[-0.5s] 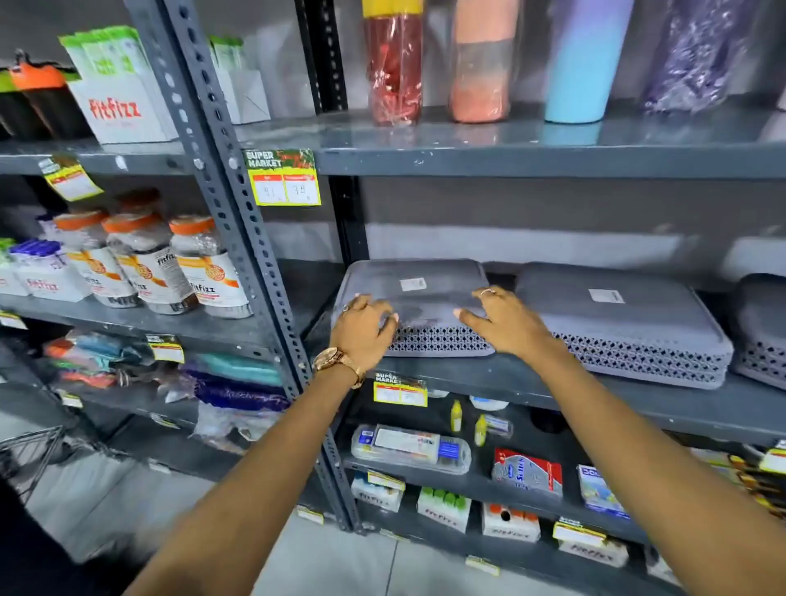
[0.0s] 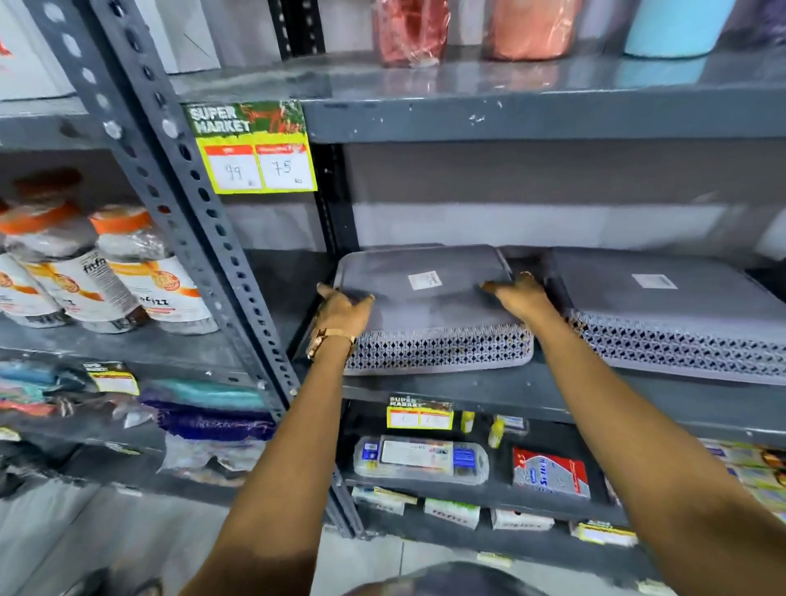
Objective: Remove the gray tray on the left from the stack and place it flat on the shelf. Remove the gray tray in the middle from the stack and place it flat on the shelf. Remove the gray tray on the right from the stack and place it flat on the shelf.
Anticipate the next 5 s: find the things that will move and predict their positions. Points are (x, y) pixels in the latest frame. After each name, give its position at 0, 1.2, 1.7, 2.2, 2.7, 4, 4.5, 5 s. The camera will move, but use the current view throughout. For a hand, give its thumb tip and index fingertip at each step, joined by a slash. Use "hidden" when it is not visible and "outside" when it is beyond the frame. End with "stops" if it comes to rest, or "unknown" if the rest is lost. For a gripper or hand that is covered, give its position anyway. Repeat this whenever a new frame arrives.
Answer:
gray perforated plastic tray: (430, 307) (428, 321) (380, 314) stops
gray perforated plastic tray: (669, 310) (669, 310) (659, 310) (660, 297) (686, 305) (694, 323) stops
left hand: (372, 294)/(319, 289) (352, 303)/(305, 301) (605, 270)/(578, 255) (622, 248)/(564, 265) (598, 253)/(562, 275) outside outside outside
right hand: (481, 283)/(496, 290) (521, 325)/(528, 318) (694, 254)/(693, 261) (780, 242)/(767, 263) outside outside outside outside

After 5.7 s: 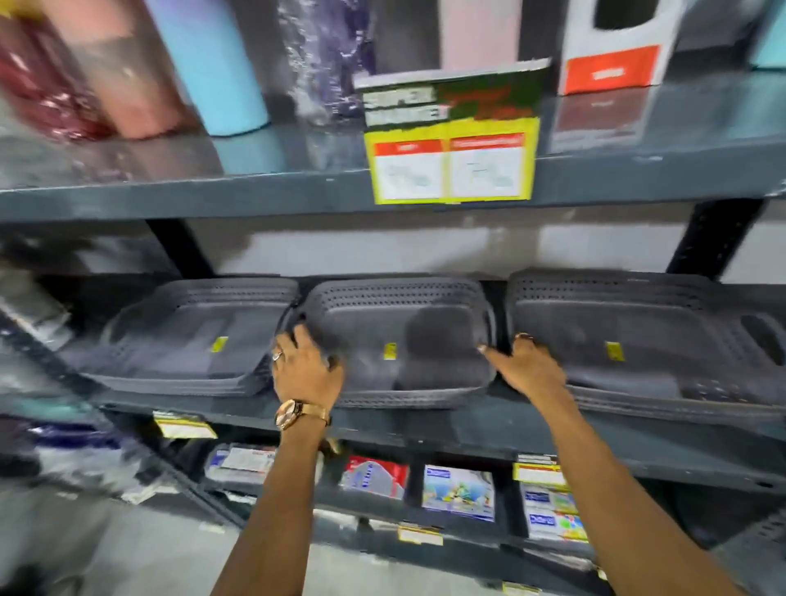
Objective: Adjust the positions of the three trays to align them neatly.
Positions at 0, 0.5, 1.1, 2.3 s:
gray perforated plastic tray: (196, 338) (213, 339) (228, 328) (218, 343)
gray perforated plastic tray: (395, 342) (380, 333) (376, 333) (373, 357)
gray perforated plastic tray: (639, 344) (572, 342) (574, 343) (593, 369)
left hand: (335, 363)/(301, 336) (286, 345)/(282, 350) (287, 346)/(273, 363) (272, 368)/(256, 389)
right hand: (481, 349)/(512, 356) (473, 351)/(485, 360) (469, 350)/(488, 352) (478, 365)/(508, 380)

